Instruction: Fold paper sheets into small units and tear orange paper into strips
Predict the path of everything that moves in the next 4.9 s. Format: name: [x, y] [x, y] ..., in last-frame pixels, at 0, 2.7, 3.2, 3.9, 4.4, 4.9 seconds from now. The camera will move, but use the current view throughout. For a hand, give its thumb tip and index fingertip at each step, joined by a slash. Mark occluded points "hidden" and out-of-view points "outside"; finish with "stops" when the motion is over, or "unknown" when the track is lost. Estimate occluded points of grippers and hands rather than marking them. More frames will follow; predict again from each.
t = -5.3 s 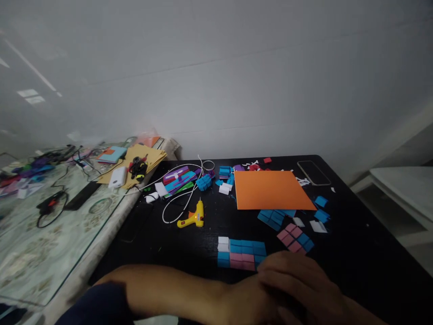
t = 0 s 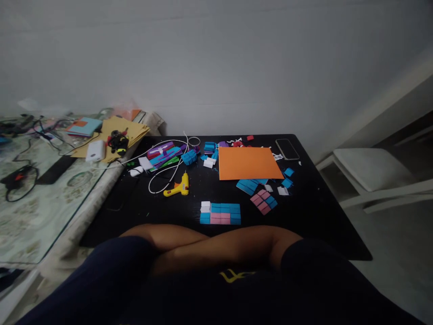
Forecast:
orange paper sheet: [248, 163] [248, 163] [248, 163] [247, 163] [248, 159] [243, 153]

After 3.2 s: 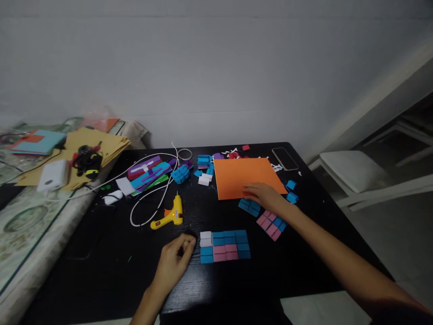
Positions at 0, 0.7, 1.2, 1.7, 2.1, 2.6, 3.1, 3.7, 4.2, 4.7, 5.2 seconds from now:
orange paper sheet: [246, 176] [246, 175] [246, 172] [243, 167] [223, 156] [221, 171] [228, 179] [224, 176] [216, 220] [212, 205] [209, 201]
left hand: [195, 240]/[196, 246] [193, 237]/[193, 243] [192, 240]/[192, 245] [191, 237]/[192, 244] [205, 165]/[203, 158] [197, 170]/[198, 167] [182, 165]/[192, 161] [183, 179]/[201, 168] [219, 191]/[216, 168] [211, 174]/[199, 170] [212, 173]/[200, 167]
right hand: [245, 197]/[240, 192] [245, 195]/[242, 195] [249, 187]/[247, 190] [262, 173]/[261, 174] [266, 141]/[264, 141] [245, 163]/[248, 156] [265, 147]/[247, 157] [250, 159]/[251, 153] [231, 187]/[228, 172] [235, 172]/[237, 166] [237, 172]/[237, 166]

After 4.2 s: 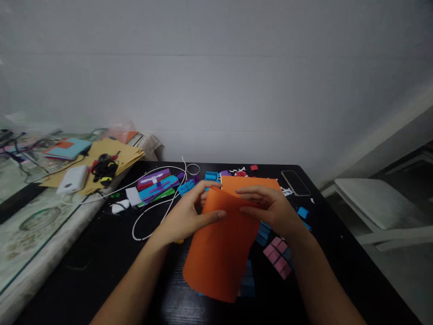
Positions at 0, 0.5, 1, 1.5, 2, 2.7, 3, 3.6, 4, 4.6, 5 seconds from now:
orange paper sheet: [220, 244] [220, 225] [219, 221] [219, 221] [218, 222] [222, 233] [222, 227] [225, 231] [228, 227] [226, 221] [222, 223]
left hand: [226, 212]/[224, 188] [219, 194]/[208, 188] [220, 193]/[208, 185] [219, 194]/[207, 187] [217, 194]/[206, 185] [205, 184]/[200, 180] [206, 184]/[200, 179] [202, 179]/[199, 182] [210, 181]/[206, 189] [211, 182]/[207, 186] [210, 182]/[207, 184]
right hand: [239, 209]/[236, 193] [244, 195]/[245, 188] [245, 194]/[245, 188] [246, 193]/[244, 190] [246, 194]/[245, 184] [246, 192]/[247, 186] [246, 193]/[245, 185] [247, 189]/[245, 182] [249, 187]/[248, 182] [252, 185]/[251, 180] [249, 188]/[250, 184]

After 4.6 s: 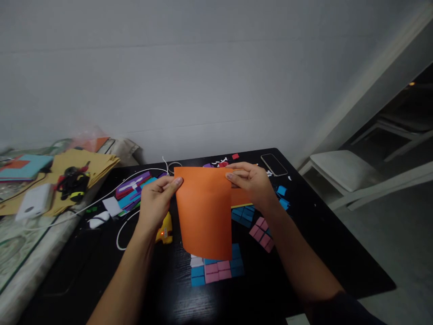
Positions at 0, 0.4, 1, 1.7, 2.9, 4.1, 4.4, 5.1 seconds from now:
orange paper sheet: [205, 213] [201, 217] [202, 213] [209, 226] [202, 198] [199, 208] [197, 207] [212, 249]
left hand: [184, 178]/[183, 183] [185, 179]/[184, 181] [187, 179]/[184, 186] [201, 199]/[195, 209] [182, 182]/[178, 178] [180, 180]/[177, 185] [173, 177]/[171, 185] [210, 211]/[204, 217]
right hand: [225, 174]/[225, 170] [221, 178]/[224, 173] [222, 181]/[231, 185] [218, 182]/[220, 185] [216, 183]/[220, 168] [228, 164]/[228, 180] [219, 172]/[222, 182] [202, 219]/[211, 224]

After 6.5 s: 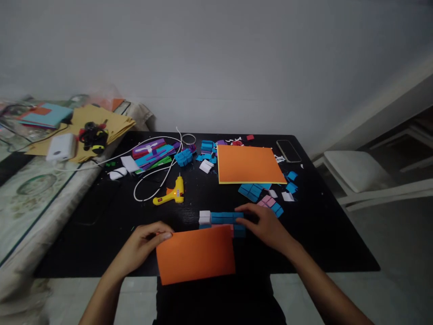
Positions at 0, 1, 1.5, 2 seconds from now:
orange paper sheet: [196, 255] [195, 254] [209, 229] [210, 238]
blue, pink and white folded paper panel: [222, 221] [233, 227] [256, 173] [259, 176]
left hand: [172, 232]/[173, 239] [179, 224]/[179, 233] [189, 209]/[188, 214] [190, 233]/[188, 238]
right hand: [235, 219]/[233, 212] [228, 224]/[224, 209] [251, 174]/[248, 166] [239, 217]/[233, 213]

